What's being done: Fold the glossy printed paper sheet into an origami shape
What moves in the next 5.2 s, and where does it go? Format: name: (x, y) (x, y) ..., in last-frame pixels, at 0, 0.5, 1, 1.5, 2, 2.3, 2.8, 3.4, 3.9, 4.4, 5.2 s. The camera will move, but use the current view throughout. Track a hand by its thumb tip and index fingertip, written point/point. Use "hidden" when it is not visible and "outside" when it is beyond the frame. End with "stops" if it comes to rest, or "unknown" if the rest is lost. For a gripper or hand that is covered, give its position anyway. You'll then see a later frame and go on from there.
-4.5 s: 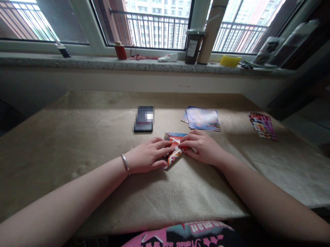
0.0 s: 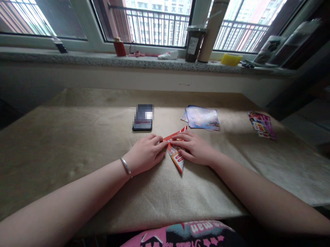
left hand: (166, 152)/(169, 145) (166, 152)/(169, 144) (160, 149)/(166, 145) (160, 148)/(166, 145) (164, 149)/(168, 145) (168, 150)/(169, 146) (170, 151)/(172, 146) (171, 157)/(173, 144) (175, 165)/(176, 144) (177, 166)/(177, 145) (175, 166)/(182, 151)
right hand: (178, 151)/(169, 144) (178, 151)/(170, 144) (178, 151)/(170, 144) (176, 151)/(168, 145) (177, 151)/(169, 145) (178, 151)/(172, 146) (179, 149)/(175, 147) (183, 147)/(182, 150) (186, 147)/(185, 151) stops

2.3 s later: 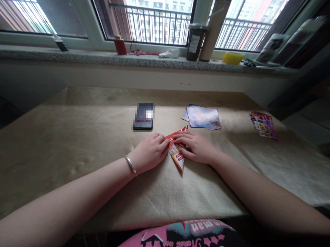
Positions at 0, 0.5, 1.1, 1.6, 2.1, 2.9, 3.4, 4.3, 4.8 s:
left hand: (169, 149)/(170, 144) (171, 150)/(173, 144) (172, 156)/(174, 143) (176, 164)/(177, 143) (178, 165)/(178, 144) (176, 165)/(184, 150) stops
right hand: (179, 149)/(173, 145) (180, 148)/(176, 146) (184, 146)/(183, 148) (188, 146)/(186, 150) (190, 148)/(187, 150) (190, 147)/(187, 150) (190, 146)/(188, 148) (191, 141)/(189, 142) (191, 138)/(189, 138)

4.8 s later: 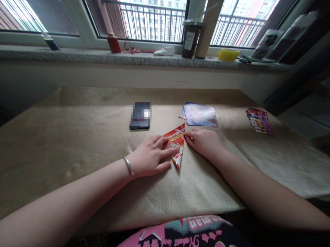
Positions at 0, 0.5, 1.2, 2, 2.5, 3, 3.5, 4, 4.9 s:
left hand: (171, 164)/(180, 149) (172, 164)/(180, 149) (171, 165)/(180, 150) (171, 164)/(180, 149) (170, 164)/(180, 149) (171, 164)/(180, 149) (171, 164)/(180, 149) (171, 165)/(178, 149) (164, 147)/(169, 148)
right hand: (186, 136)/(184, 136) (188, 135)/(185, 133) (189, 133)/(185, 127) (190, 132)/(187, 127) (189, 139)/(184, 136) (189, 149)/(184, 152) (190, 154)/(182, 161) (185, 145)/(180, 140) (185, 139)/(185, 138)

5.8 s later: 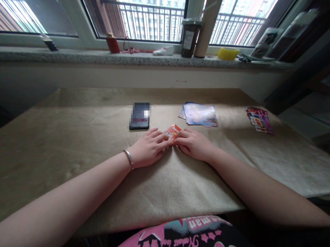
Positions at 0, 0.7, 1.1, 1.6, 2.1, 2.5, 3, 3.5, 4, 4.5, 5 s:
left hand: (164, 150)/(174, 144) (158, 148)/(168, 145) (154, 147)/(165, 145) (152, 146)/(161, 145) (149, 144)/(155, 147) (147, 145)/(152, 148) (144, 144)/(149, 148) (150, 146)/(158, 145) (150, 146)/(154, 148) (149, 145)/(150, 148) (149, 146)/(149, 148)
right hand: (178, 144)/(172, 145) (178, 145)/(174, 146) (180, 145)/(175, 146) (181, 145)/(176, 147) (182, 145)/(177, 147) (183, 146)/(177, 147) (183, 145)/(177, 146) (182, 145)/(176, 146) (186, 145)/(182, 147) (190, 142)/(186, 145) (197, 138)/(192, 141)

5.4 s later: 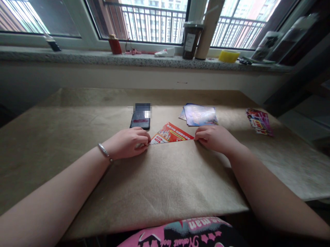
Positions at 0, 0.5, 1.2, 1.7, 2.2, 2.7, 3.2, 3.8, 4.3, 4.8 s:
glossy red and blue printed paper sheet: (171, 134) (171, 134) (168, 138) (168, 148) (164, 151) (166, 152) (167, 143) (168, 142) (167, 141) (169, 140)
left hand: (146, 146)/(145, 148) (150, 146)/(147, 145) (155, 153)/(163, 145) (157, 149)/(165, 141) (154, 160)/(162, 145) (155, 159)/(164, 145) (168, 156)/(165, 144) (167, 159)/(167, 144) (163, 153)/(158, 141) (161, 150)/(161, 148)
right hand: (200, 138)/(197, 142) (200, 136)/(198, 137) (185, 135)/(183, 135) (178, 148)/(172, 136) (177, 145)/(172, 134) (175, 148)/(171, 136) (174, 161)/(173, 150) (173, 155)/(170, 151) (176, 147)/(179, 150) (179, 141)/(181, 144)

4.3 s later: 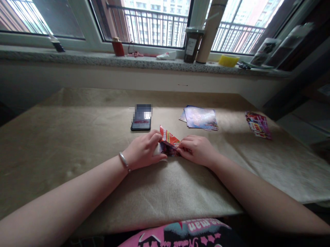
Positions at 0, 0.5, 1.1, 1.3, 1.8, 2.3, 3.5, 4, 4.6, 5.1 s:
glossy red and blue printed paper sheet: (170, 143) (172, 142) (178, 140) (179, 140) (180, 142) (180, 142) (176, 139) (175, 134) stops
left hand: (166, 155)/(161, 143) (164, 152)/(164, 150) (166, 157)/(168, 151) (166, 156)/(168, 150) (166, 155)/(168, 151) (167, 154)/(169, 151) (157, 145)/(159, 145) (157, 141)/(152, 143) (156, 141)/(156, 140) (156, 143)/(158, 136)
right hand: (179, 149)/(181, 152) (181, 143)/(183, 146) (191, 135)/(194, 139) (193, 135)/(196, 138) (194, 138)/(196, 139) (187, 145)/(181, 144) (194, 140)/(189, 142) (191, 137)/(191, 141) (187, 139)/(185, 131) (193, 137)/(188, 133)

